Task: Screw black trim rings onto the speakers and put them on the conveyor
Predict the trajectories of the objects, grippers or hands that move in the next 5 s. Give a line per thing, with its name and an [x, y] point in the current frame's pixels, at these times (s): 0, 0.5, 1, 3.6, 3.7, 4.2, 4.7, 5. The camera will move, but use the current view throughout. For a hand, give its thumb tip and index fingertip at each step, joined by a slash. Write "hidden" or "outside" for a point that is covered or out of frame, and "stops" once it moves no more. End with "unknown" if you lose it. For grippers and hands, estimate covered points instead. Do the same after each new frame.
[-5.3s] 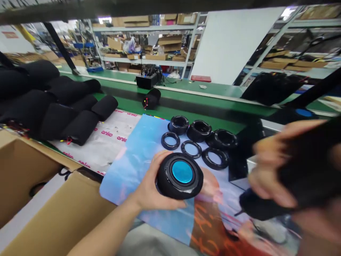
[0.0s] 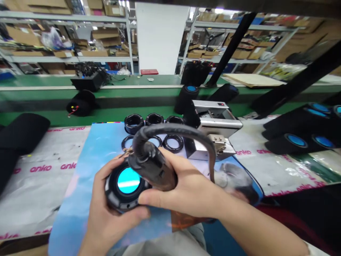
black cylindrical speaker with blue end: [127, 185] [130, 185] [180, 173] [201, 172] stops
black corded electric screwdriver: hidden hidden [338, 102] hidden hidden outside outside [340, 108]
black trim ring: [127, 184] [131, 183] [180, 172] [202, 169] stops
left hand: [151, 206]/[121, 161] [150, 195]/[124, 160] [197, 193]/[175, 150] [223, 194]/[199, 149] [225, 197]/[201, 150] [221, 196]/[199, 149] [222, 198]/[198, 150] [225, 202]/[200, 151]

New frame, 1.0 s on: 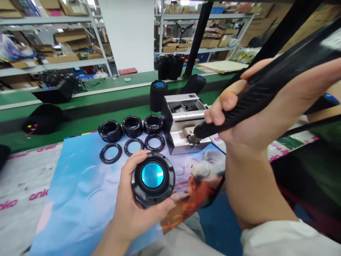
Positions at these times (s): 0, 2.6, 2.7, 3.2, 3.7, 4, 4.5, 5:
black cylindrical speaker with blue end: [152, 180] [173, 174] stops
black corded electric screwdriver: [264, 89] hidden hidden [273, 76] [275, 80] [269, 93] [311, 92] [265, 83]
black trim ring: [153, 178] [173, 171] stops
left hand: [172, 196]/[146, 156] [196, 192]/[168, 150] [198, 194]/[171, 151] [195, 194]/[168, 151] [196, 196]/[168, 151] [199, 199]/[170, 152] [195, 194]/[169, 153] [195, 195]/[169, 152]

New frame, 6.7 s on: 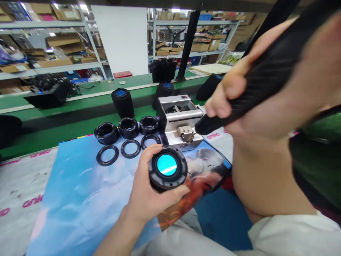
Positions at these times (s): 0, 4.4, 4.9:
left hand: [189, 188]/[163, 149] [189, 186]/[147, 135] [194, 195]/[148, 138]

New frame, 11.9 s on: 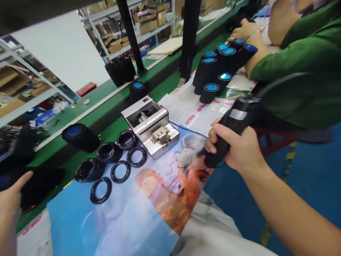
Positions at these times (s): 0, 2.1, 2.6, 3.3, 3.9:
black corded electric screwdriver: [230, 132] hidden [140, 173] [147, 168] [128, 189]

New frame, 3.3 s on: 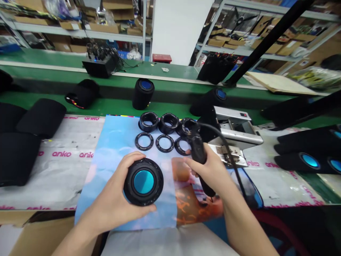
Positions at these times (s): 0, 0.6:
black corded electric screwdriver: [200, 160] [161, 155]
black cylindrical speaker with blue end: [143, 183] [137, 194]
left hand: [152, 201]/[143, 156] [146, 204]/[136, 169]
right hand: [182, 157]/[188, 153] [164, 161]/[163, 154]

